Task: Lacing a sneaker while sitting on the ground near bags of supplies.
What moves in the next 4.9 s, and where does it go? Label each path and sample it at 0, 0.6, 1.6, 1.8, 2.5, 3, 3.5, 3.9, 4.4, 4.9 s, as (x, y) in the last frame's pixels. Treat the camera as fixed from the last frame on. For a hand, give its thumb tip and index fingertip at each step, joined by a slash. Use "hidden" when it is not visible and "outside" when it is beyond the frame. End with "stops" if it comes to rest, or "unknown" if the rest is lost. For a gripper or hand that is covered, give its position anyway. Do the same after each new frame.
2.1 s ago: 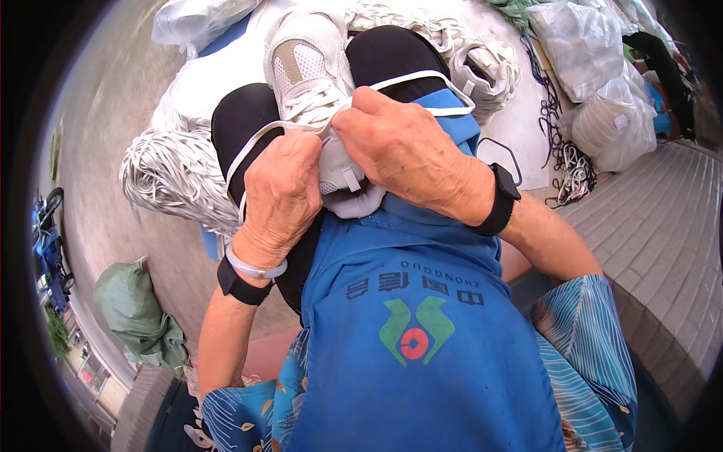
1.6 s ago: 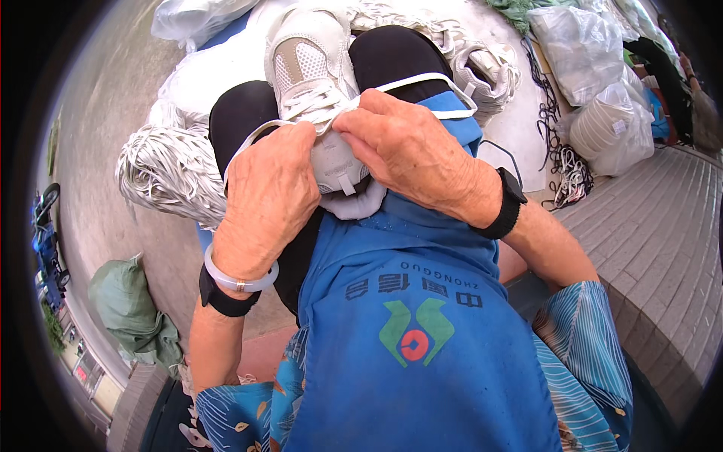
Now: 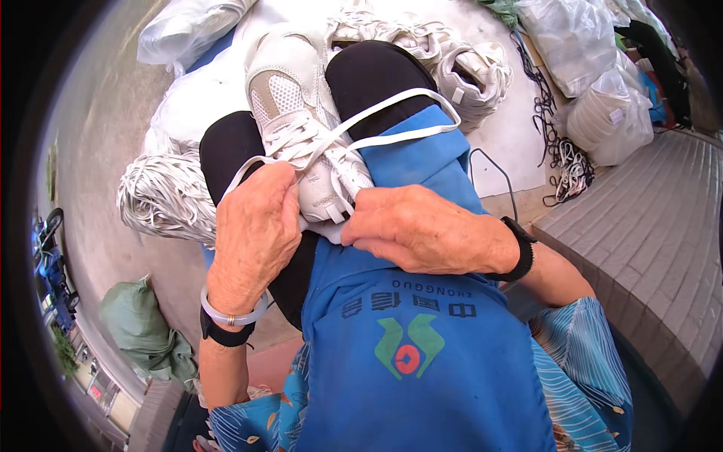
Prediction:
white sneaker: (303, 138) (301, 132) (300, 136) (299, 135) (294, 132) (301, 137) (298, 138) (293, 137) (298, 135) (284, 143)
white shoelace: (313, 149) (312, 144) (311, 153) (311, 154) (309, 151) (309, 149) (301, 149) (301, 147) (306, 148) (293, 153)
left hand: (292, 184)/(286, 188) (295, 182)/(288, 186) (323, 221)/(322, 212) (336, 226)/(338, 219) (328, 190)/(330, 181) (318, 188)/(320, 180) (290, 207)/(291, 196) (294, 203)/(299, 184) (293, 203)/(287, 195) (310, 236)/(304, 233)
right hand: (364, 255)/(355, 247) (356, 194)/(348, 184) (403, 131)/(407, 126) (465, 112)/(471, 115) (401, 136)/(407, 125) (370, 151)/(367, 140) (353, 159)/(349, 146) (344, 178)/(341, 136) (364, 177)/(345, 150) (338, 200)/(332, 191)

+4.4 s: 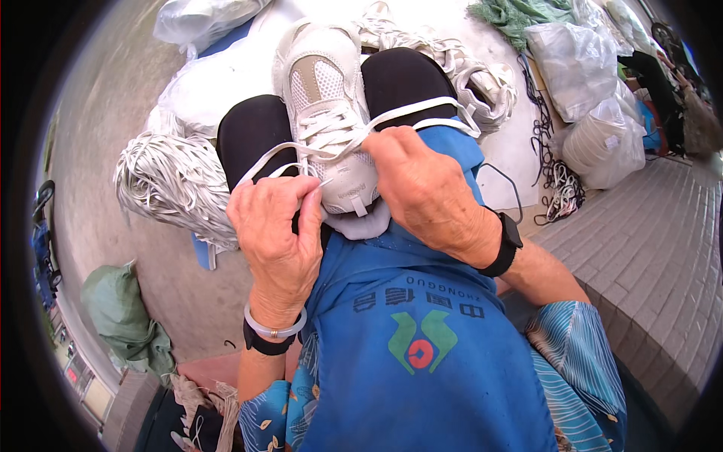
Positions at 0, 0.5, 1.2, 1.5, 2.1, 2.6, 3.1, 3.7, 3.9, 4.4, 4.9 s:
left hand: (315, 194)/(312, 185) (331, 228)/(328, 224) (325, 269)/(328, 268) (327, 213)/(326, 210) (319, 178)/(313, 179) (319, 169)/(317, 167) (309, 172)/(308, 169) (314, 162)/(315, 158) (315, 160)/(314, 156) (317, 173)/(314, 170) (313, 172)/(308, 173)
right hand: (387, 177)/(375, 148) (365, 194)/(361, 184) (337, 252)/(331, 245) (366, 265)/(362, 261) (380, 196)/(370, 183) unknown

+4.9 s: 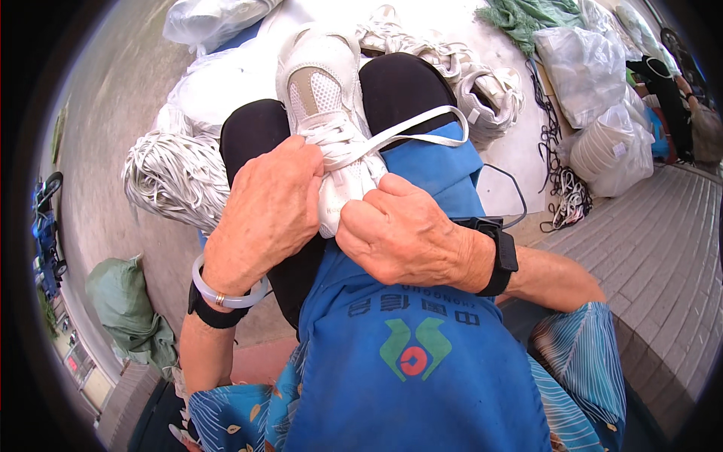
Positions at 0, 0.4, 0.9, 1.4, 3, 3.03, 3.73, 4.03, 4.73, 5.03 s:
white shoelace: (340, 147) (342, 146) (336, 151) (335, 149) (324, 144) (323, 144) (325, 152) (329, 147) (326, 144) (323, 145)
left hand: (310, 174)/(305, 175) (320, 175)/(316, 173) (314, 181)/(313, 176) (312, 180)/(309, 170) (498, 291)/(515, 275) (507, 303)/(525, 286) (312, 190)/(316, 178) (318, 168)/(315, 157) stops
right hand: (360, 250)/(360, 231) (362, 249)/(366, 234) (370, 231)/(352, 214) (368, 224)/(370, 216) (422, 153)/(384, 151) (420, 156)/(382, 144) (362, 159)/(355, 151) (360, 156)/(363, 149) (357, 159)/(351, 150) (354, 166)/(346, 154)

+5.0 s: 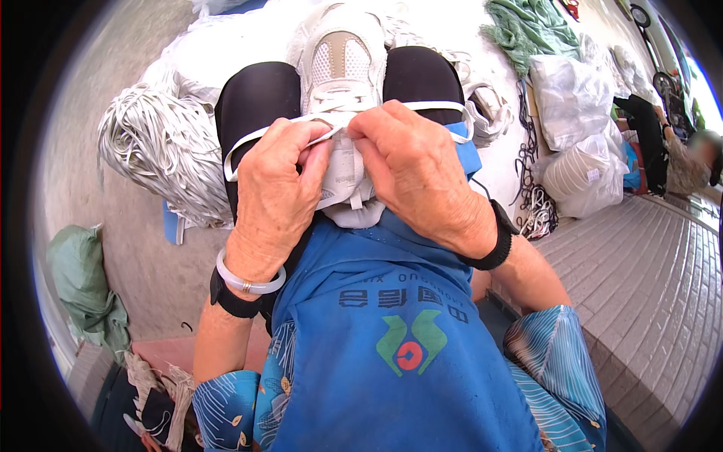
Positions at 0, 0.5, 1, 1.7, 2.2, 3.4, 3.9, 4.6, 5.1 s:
white shoelace: (338, 119) (340, 113) (347, 124) (354, 126) (349, 133) (344, 122) stops
left hand: (325, 145)/(325, 128) (327, 143)/(323, 129) (308, 171)/(301, 194) unknown
right hand: (367, 146)/(362, 133) (362, 146)/(356, 131) (378, 198)/(376, 177) (423, 169)/(410, 189) (567, 154)/(554, 161) (367, 140)/(368, 129) (387, 136)/(385, 135) stops

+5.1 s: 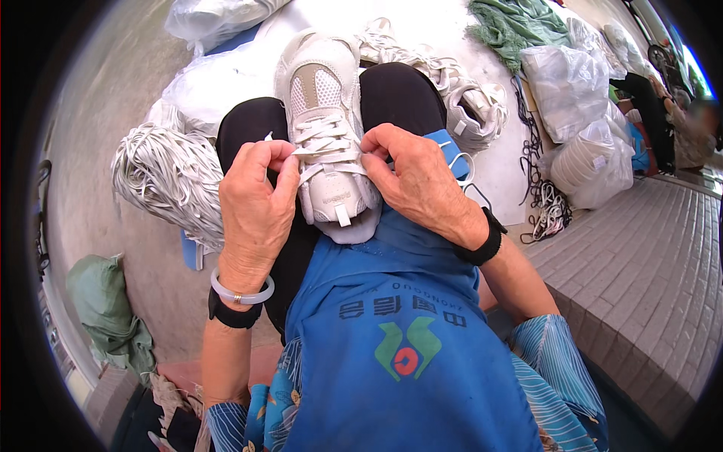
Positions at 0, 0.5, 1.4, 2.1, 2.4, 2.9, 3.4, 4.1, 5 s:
left hand: (292, 158)/(286, 156) (299, 150)/(304, 170) (299, 173)/(286, 179) (306, 189)/(308, 172) (294, 178)/(302, 163) (289, 181)/(294, 175) (291, 177)/(288, 174) (292, 176)/(291, 171) (302, 182)/(301, 176)
right hand: (371, 157)/(371, 152) (364, 183)/(371, 174) (382, 187)/(384, 168) (363, 186)/(367, 170) (360, 186)/(362, 172) (362, 186)/(366, 172) (349, 188)/(356, 176) (329, 195)/(328, 179) (350, 191)/(361, 170)

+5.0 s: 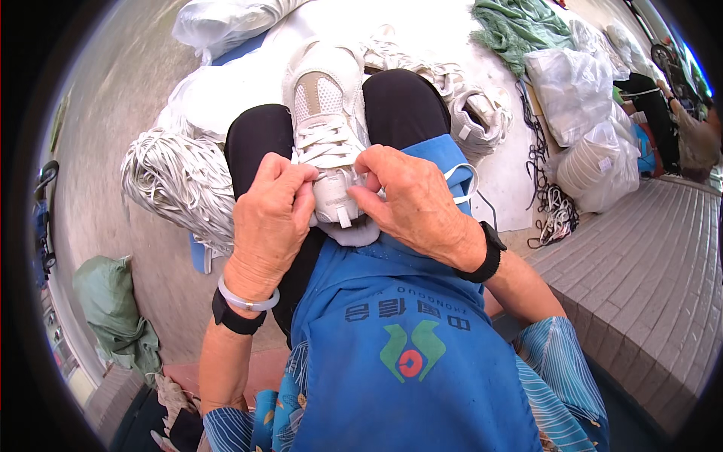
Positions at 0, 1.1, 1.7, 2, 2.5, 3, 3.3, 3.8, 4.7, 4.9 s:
left hand: (308, 184)/(307, 178) (312, 204)/(329, 176) (313, 204)/(329, 174) (314, 200)/(327, 174) (179, 173)/(181, 149) unknown
right hand: (355, 193)/(366, 173) (369, 172)/(371, 160) (376, 175)/(381, 169) (378, 182)/(369, 166) (404, 178)/(398, 174) (412, 177)/(405, 169) (383, 187)/(375, 167) (365, 199)/(354, 176) (358, 204)/(343, 165) (362, 190)/(351, 163)

